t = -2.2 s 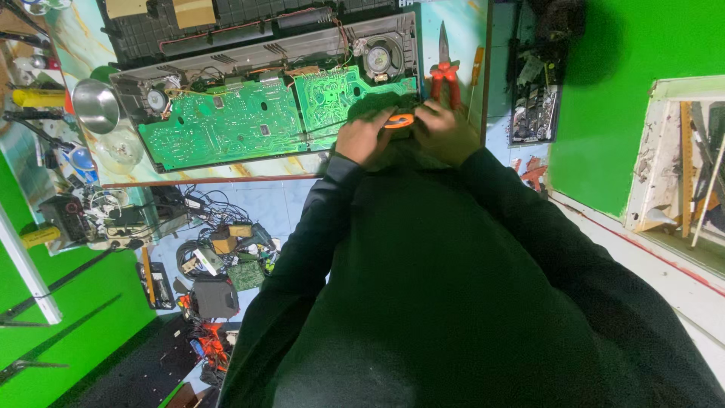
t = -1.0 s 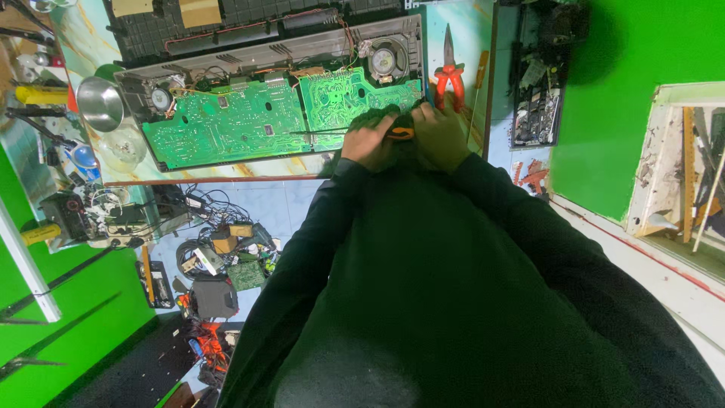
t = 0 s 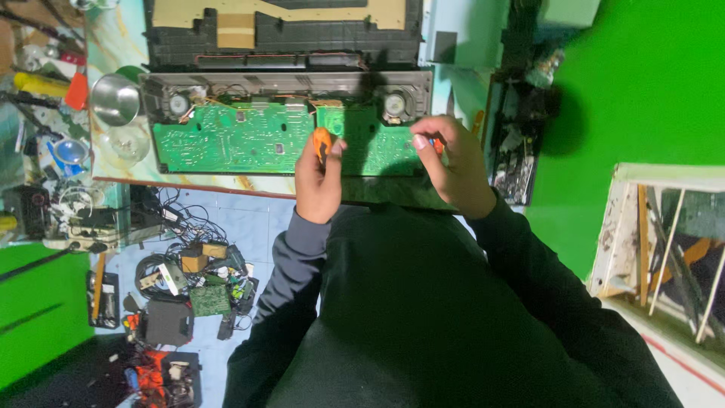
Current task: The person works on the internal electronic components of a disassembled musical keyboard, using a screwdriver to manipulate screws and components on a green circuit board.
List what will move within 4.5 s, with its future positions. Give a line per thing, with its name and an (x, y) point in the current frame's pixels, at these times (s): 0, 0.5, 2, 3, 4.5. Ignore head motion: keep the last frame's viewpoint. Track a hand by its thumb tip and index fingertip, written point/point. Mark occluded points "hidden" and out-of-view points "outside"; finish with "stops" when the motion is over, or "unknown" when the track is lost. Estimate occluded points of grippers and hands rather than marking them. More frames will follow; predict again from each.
orange and black long screwdriver: (322, 144) (205, 232) (33, 321) outside (107, 119)
left hand: (334, 149)/(339, 146) (228, 226)/(223, 235) (46, 313)/(56, 310) outside (103, 122)/(110, 123)
right hand: (417, 140)/(417, 131) (273, 205)/(271, 198) (26, 251)/(30, 251) outside (74, 126)/(79, 119)

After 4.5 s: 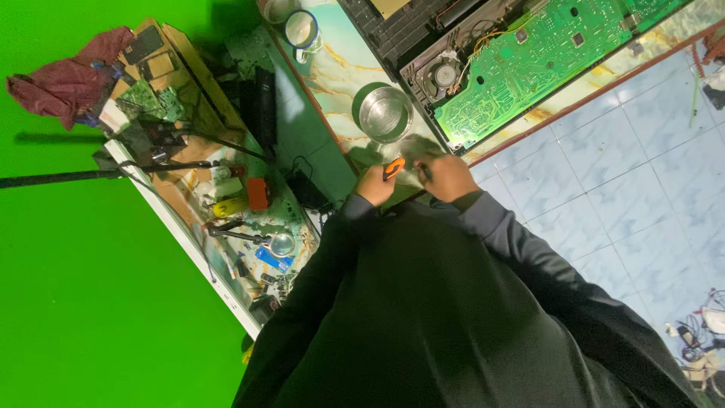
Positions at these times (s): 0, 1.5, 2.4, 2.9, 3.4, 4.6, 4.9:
orange and black long screwdriver: (392, 170) (399, 164) (416, 159) (425, 148) (422, 167) (591, 332) (685, 338)
left hand: (394, 175)/(393, 174) (387, 155)/(392, 168) (404, 153)/(413, 156) (407, 138)/(412, 142) (386, 142)/(387, 144) (543, 174)/(537, 181) (587, 174)/(583, 175)
right hand: (422, 173)/(419, 165) (410, 166)/(413, 157) (426, 156)/(422, 143) (421, 162)/(428, 146) (392, 169)/(398, 161) (541, 219)/(542, 206) (619, 224)/(614, 209)

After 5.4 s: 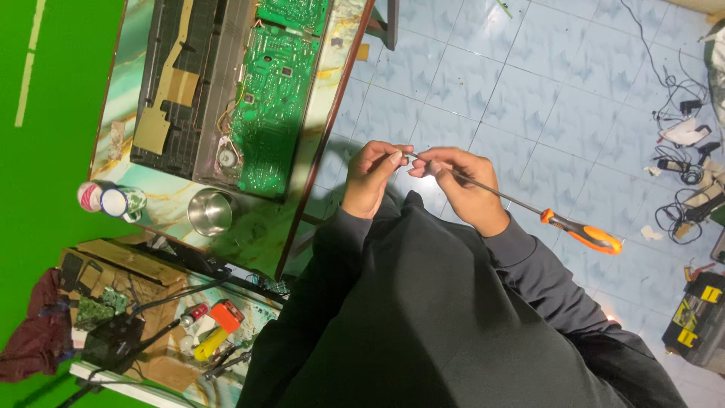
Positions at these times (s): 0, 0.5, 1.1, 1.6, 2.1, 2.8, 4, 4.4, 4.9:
orange and black long screwdriver: (560, 221) (604, 153) (620, 44) outside outside outside outside stops
small metal screw: (406, 153) (436, 94) (442, 50) outside outside outside outside outside outside
left hand: (396, 157)/(397, 153) (425, 100)/(430, 92) (435, 50)/(441, 46) outside outside outside outside outside outside
right hand: (435, 166)/(423, 158) (460, 101)/(459, 95) (463, 43)/(463, 38) outside outside outside outside stops

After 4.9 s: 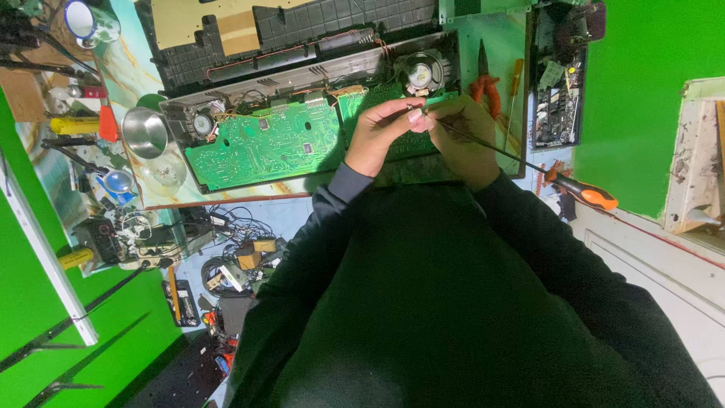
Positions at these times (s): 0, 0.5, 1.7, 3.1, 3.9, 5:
orange and black long screwdriver: (563, 181) (533, 187) (466, 165) (428, 143) (405, 138) (374, 132)
small metal screw: (421, 109) (406, 109) hidden hidden hidden hidden
left hand: (414, 115)/(422, 102) (376, 124)/(373, 111) (374, 118)/(373, 101) (381, 117)/(375, 104) (395, 147)/(382, 108) (380, 141)/(385, 144)
right hand: (428, 124)/(435, 116) (419, 123)/(422, 117) (390, 114)/(394, 108) (380, 106)/(384, 102) (383, 113)/(384, 106) (372, 137)/(362, 113)

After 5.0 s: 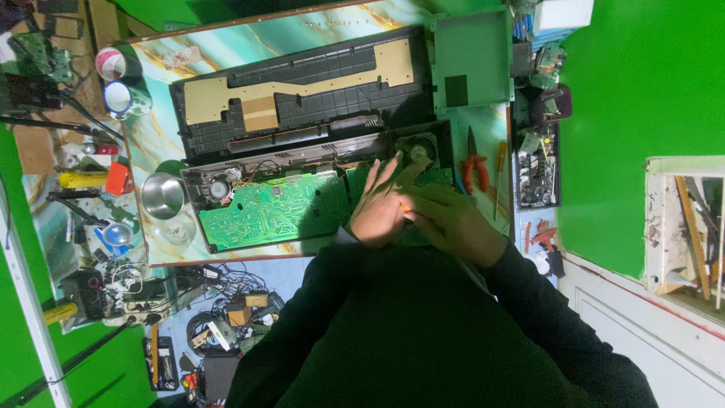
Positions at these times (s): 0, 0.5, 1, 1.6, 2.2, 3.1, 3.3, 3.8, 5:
orange and black long screwdriver: (406, 207) (401, 214) (395, 211) (399, 216) (405, 216) (407, 218) (406, 214) (404, 218) (399, 226)
left hand: (405, 211)/(410, 214) (401, 203)/(406, 195) (396, 204)/(401, 181) (400, 208)/(405, 191) (404, 210)/(408, 189) (401, 205)/(407, 195) (404, 211)/(406, 195) (405, 218)/(403, 194) (401, 214)/(400, 206)
right hand: (410, 216)/(403, 196) (401, 219)/(394, 198) (398, 215)/(385, 201) (405, 224)/(400, 206) (405, 220)/(402, 206) (409, 224)/(402, 209) (402, 223)/(402, 209) (404, 227)/(402, 212) (403, 238)/(398, 228)

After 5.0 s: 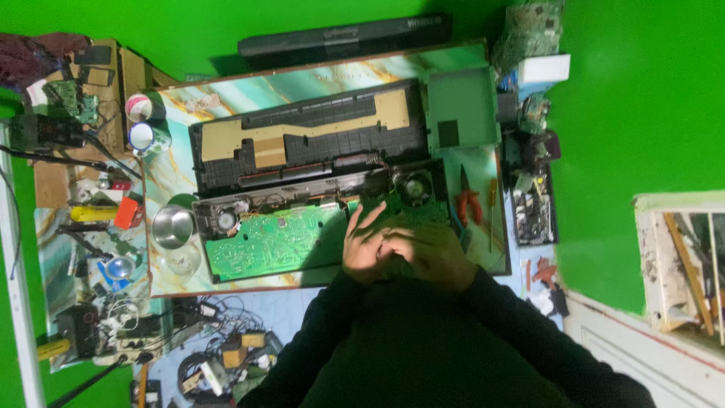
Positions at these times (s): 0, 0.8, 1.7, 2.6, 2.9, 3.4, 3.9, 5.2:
orange and black long screwdriver: (391, 248) (395, 250) (398, 247) (406, 249) (407, 249) (398, 246) (344, 270) outside
left hand: (394, 239)/(393, 231) (395, 243)/(398, 225) (397, 244)/(400, 230) (406, 235)/(406, 232) (402, 237)/(405, 231) (404, 241)/(402, 235) (356, 273)/(354, 267) outside/(183, 404)
right hand: (394, 258)/(389, 247) (410, 250)/(395, 242) (407, 252)/(398, 242) (407, 253)/(405, 242) (406, 252)/(406, 239) (425, 247)/(416, 226) (381, 263)/(376, 254) (183, 396)/(180, 394)

